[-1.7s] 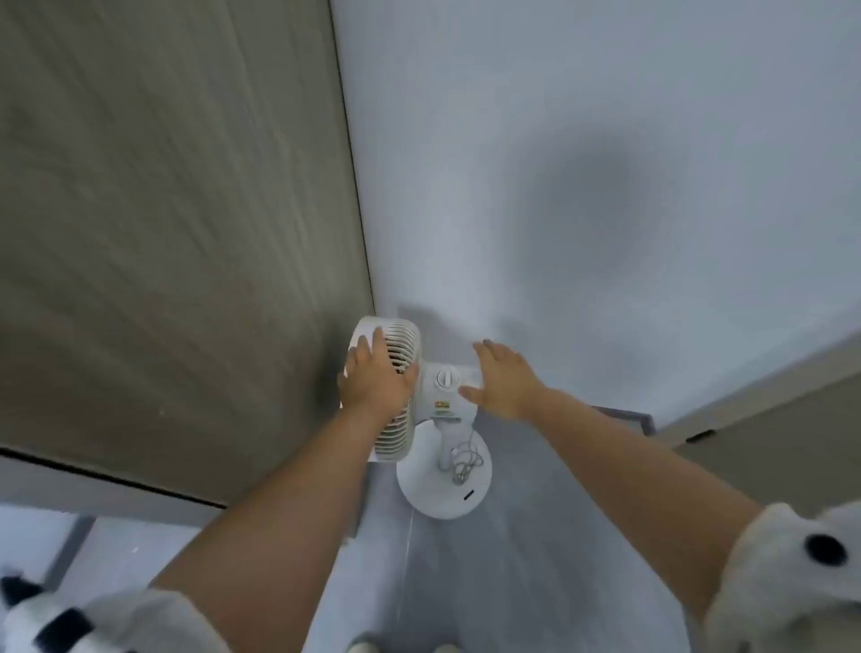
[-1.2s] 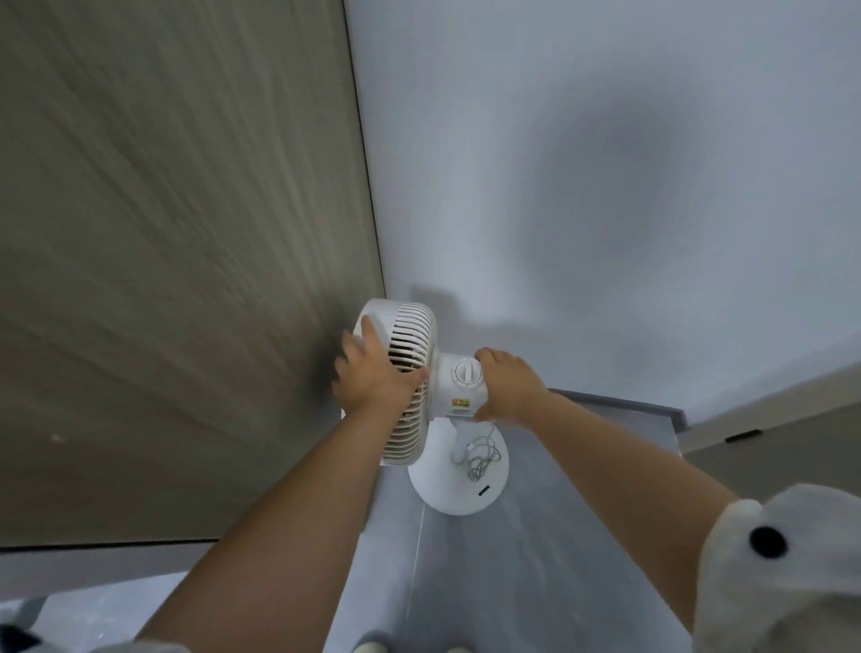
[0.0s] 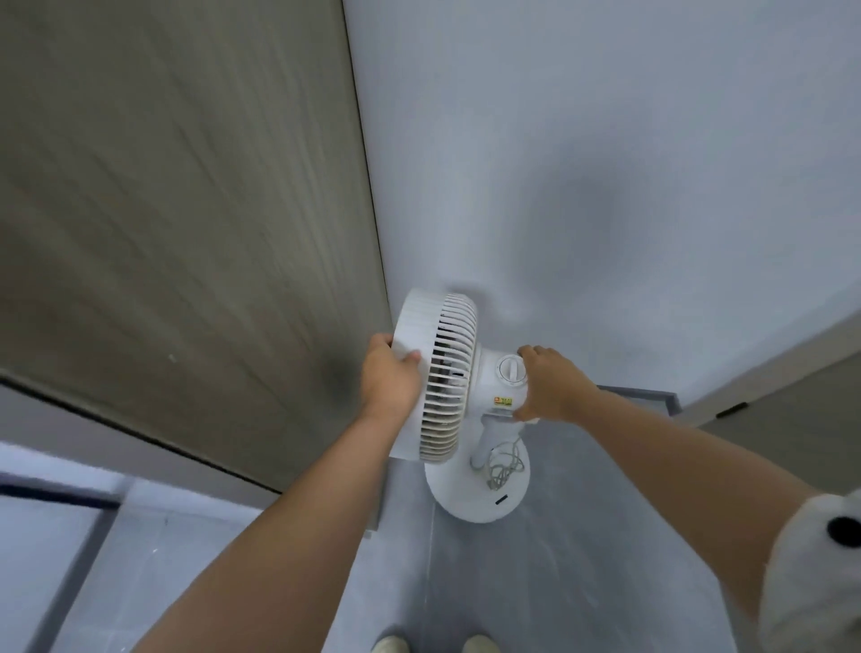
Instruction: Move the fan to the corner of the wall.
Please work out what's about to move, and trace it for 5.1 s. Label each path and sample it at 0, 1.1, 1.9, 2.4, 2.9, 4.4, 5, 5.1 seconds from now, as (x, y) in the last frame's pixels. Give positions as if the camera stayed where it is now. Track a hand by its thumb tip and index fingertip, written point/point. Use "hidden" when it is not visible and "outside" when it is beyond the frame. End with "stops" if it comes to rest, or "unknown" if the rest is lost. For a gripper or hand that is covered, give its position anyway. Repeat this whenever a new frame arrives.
white pedestal fan: (471, 388) (449, 638) hidden hidden hidden hidden hidden hidden
white power cord with plug: (503, 466) outside hidden hidden hidden hidden hidden hidden
left hand: (410, 351)/(395, 341) (284, 451)/(282, 424) unknown
right hand: (506, 419)/(517, 364) (550, 641)/(572, 502) unknown

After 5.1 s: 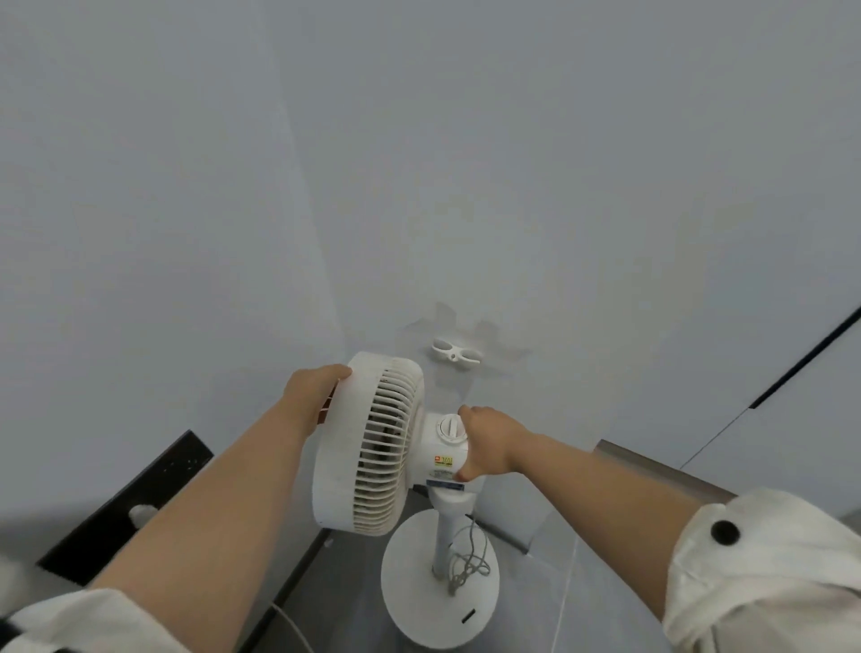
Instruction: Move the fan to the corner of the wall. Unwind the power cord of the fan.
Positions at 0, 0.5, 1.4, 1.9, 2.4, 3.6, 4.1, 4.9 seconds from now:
white pedestal fan: (412, 458) (390, 471) (384, 462) (378, 459) (353, 454) (351, 467) stops
white power cord with plug: (470, 561) (431, 535) (408, 508) (407, 508) (415, 510) (415, 510) (419, 520) (504, 512)
left hand: (350, 372)/(349, 379) (343, 396)/(336, 404) (338, 401)/(322, 414) (347, 409)/(334, 392) (396, 424)/(403, 401) (396, 447)/(398, 445) (396, 449)/(399, 448) (444, 466)/(449, 462)
right hand: (455, 477)/(462, 432) (418, 491)/(434, 448) (403, 482)/(421, 447) (401, 480)/(419, 439) (451, 462)/(461, 441) (436, 531)/(432, 522) (423, 525)/(422, 527) (480, 503)/(479, 509)

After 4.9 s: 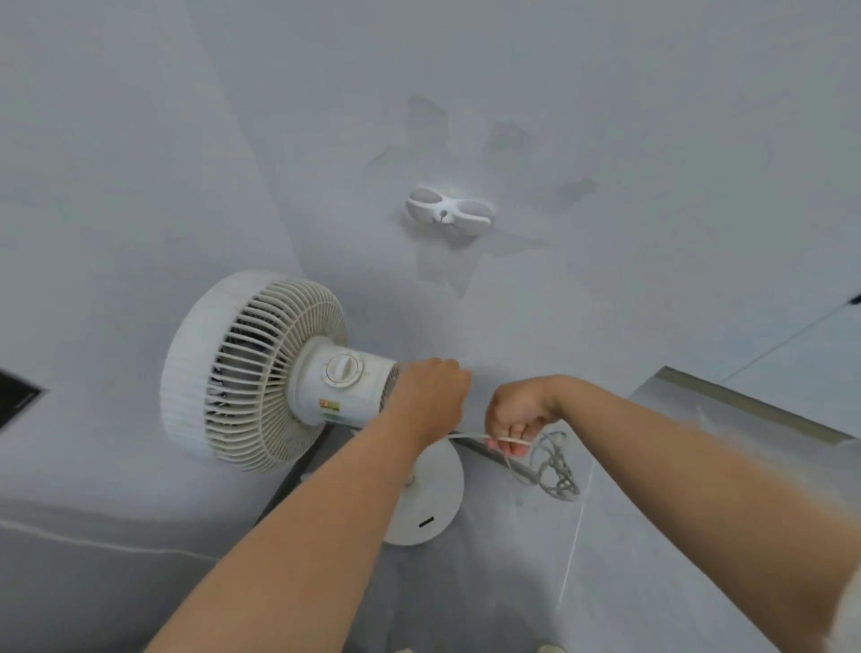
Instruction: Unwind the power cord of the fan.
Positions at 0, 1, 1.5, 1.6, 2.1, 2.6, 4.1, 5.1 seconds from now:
white power cord with plug: (549, 464) (561, 513) (585, 510) (580, 514) (582, 565) (586, 594) (579, 612) (552, 619)
left hand: (442, 387)/(450, 381) (457, 405)/(449, 415) (500, 448)/(509, 376) (485, 429)/(486, 367) (536, 495)/(535, 498) (535, 514)/(558, 538) (529, 542)/(542, 548) (515, 542)/(532, 563)
right hand: (498, 438)/(497, 447) (562, 437)/(556, 436) (600, 459)/(587, 397) (600, 461)/(582, 398) (598, 488)/(592, 428) (649, 518)/(618, 506) (614, 566)/(609, 517) (590, 567)/(602, 550)

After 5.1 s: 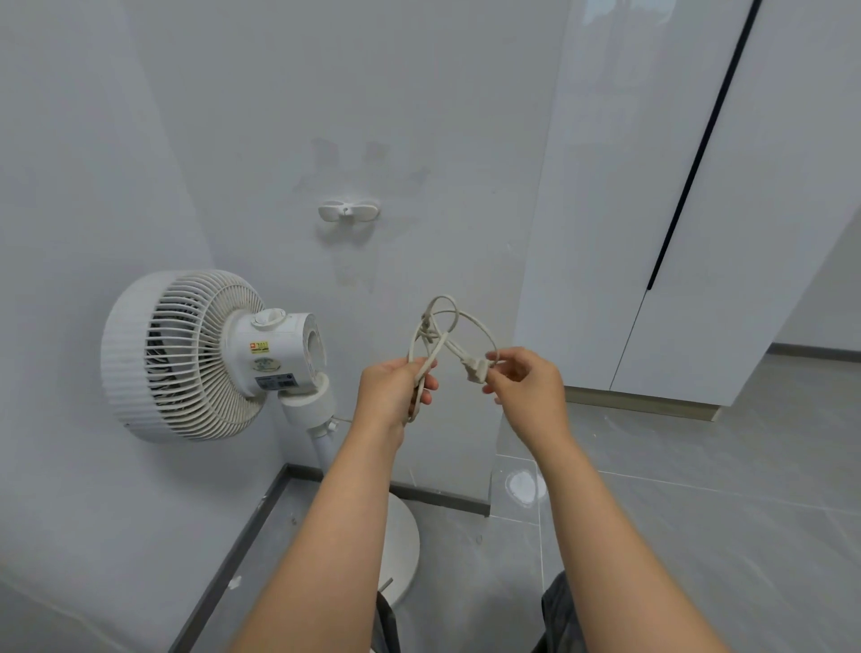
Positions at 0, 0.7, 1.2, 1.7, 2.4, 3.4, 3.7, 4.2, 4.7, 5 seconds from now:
white power cord with plug: (441, 337) (437, 331) (453, 346) (464, 354) (460, 347) (433, 335) (438, 342) (435, 346) (435, 401) (434, 403)
left hand: (425, 364)/(438, 368) (417, 365)/(430, 355) (446, 386)/(431, 351) (451, 390)/(439, 355) (451, 384)/(438, 371) (411, 385)/(403, 366) (413, 388)/(406, 369) (431, 394)/(414, 371) (428, 360)/(447, 359) (431, 371)/(437, 366)
right hand: (481, 366)/(486, 354) (479, 383)/(480, 373) (493, 395)/(474, 387) (468, 390)/(472, 386) (472, 390)/(464, 375) (499, 362)/(509, 369) (487, 371)/(493, 339) (480, 349)/(474, 352) (478, 371)/(470, 378) (465, 376)/(464, 380)

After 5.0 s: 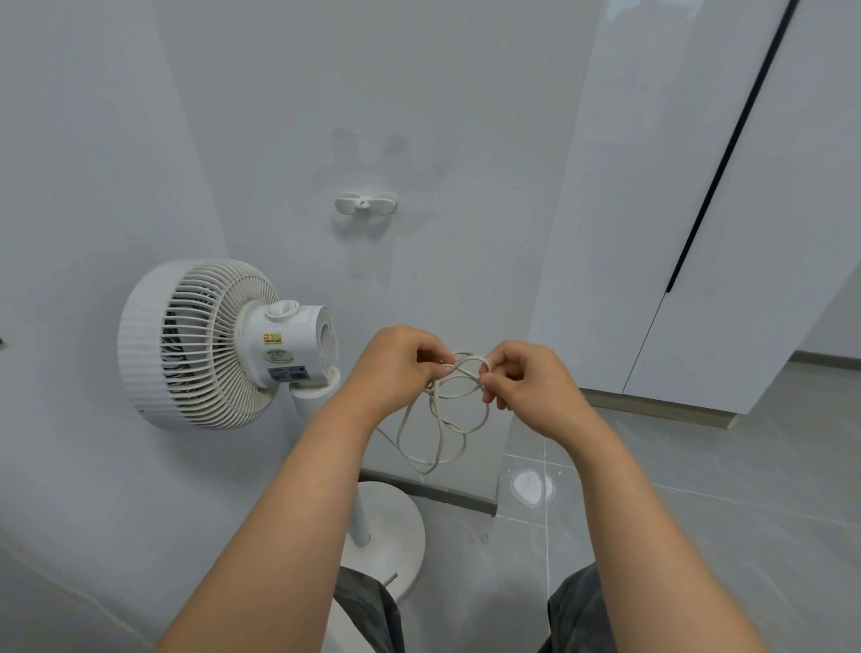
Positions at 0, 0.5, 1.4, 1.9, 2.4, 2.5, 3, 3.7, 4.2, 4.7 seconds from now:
white power cord with plug: (449, 401) (462, 396) (472, 398) (471, 406) (471, 392) (473, 395) (465, 410) (458, 423) (457, 431) (472, 428)
left hand: (446, 368)/(453, 363) (432, 347)/(443, 351) (438, 349)/(451, 349) (453, 354)/(457, 364) (415, 346)/(428, 347) (419, 348)/(425, 343) (435, 357)/(447, 332) (431, 345)/(433, 330) (436, 344)/(436, 338) (429, 344)/(436, 346)
right hand: (482, 375)/(481, 379) (493, 366)/(490, 371) (522, 373)/(496, 371) (505, 365)/(510, 378) (515, 361)/(516, 364) (516, 356)/(518, 352) (508, 387)/(470, 370) (494, 412)/(462, 395) (454, 405)/(449, 384) (470, 382)/(484, 380)

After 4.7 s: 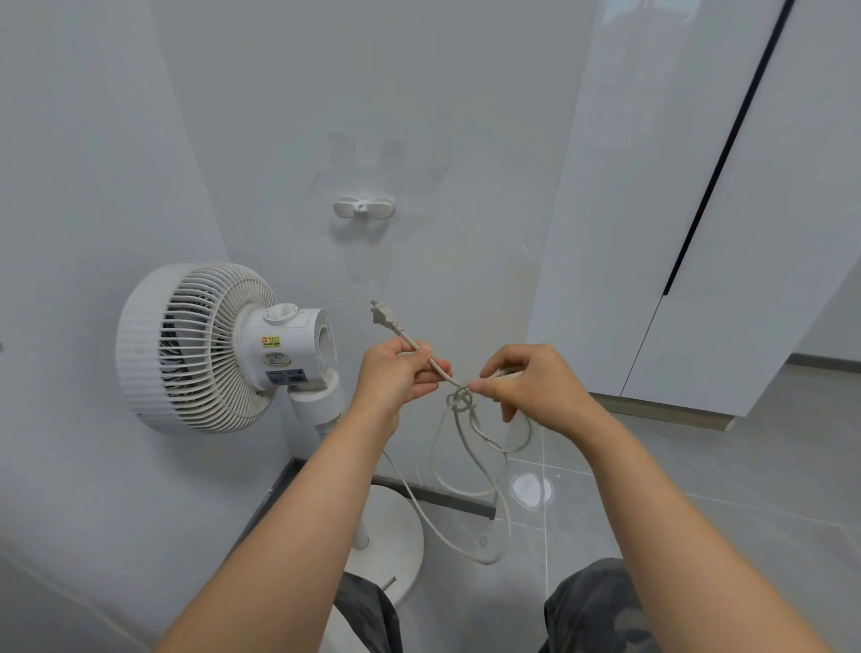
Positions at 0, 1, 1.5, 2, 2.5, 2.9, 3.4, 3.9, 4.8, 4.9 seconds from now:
white power cord with plug: (468, 431) (491, 450) (488, 446) (469, 416) (477, 413) (470, 404) (469, 387) (448, 373) (441, 382) (447, 387)
left hand: (426, 347)/(433, 349) (425, 389)/(467, 387) (467, 368)/(482, 387) (414, 353)/(436, 362) (462, 375)/(455, 377) (450, 361)/(460, 368) (440, 338)/(455, 344) (407, 339)/(419, 344) (391, 343)/(413, 347) (396, 345)/(418, 350)
right hand: (466, 385)/(481, 383) (505, 346)/(498, 359) (502, 338)/(506, 359) (504, 329)/(497, 342) (531, 293)/(515, 302) (544, 347)/(545, 355) (502, 407)/(494, 396) (488, 363)/(482, 379) (454, 379)/(485, 363) (449, 378)/(459, 349)

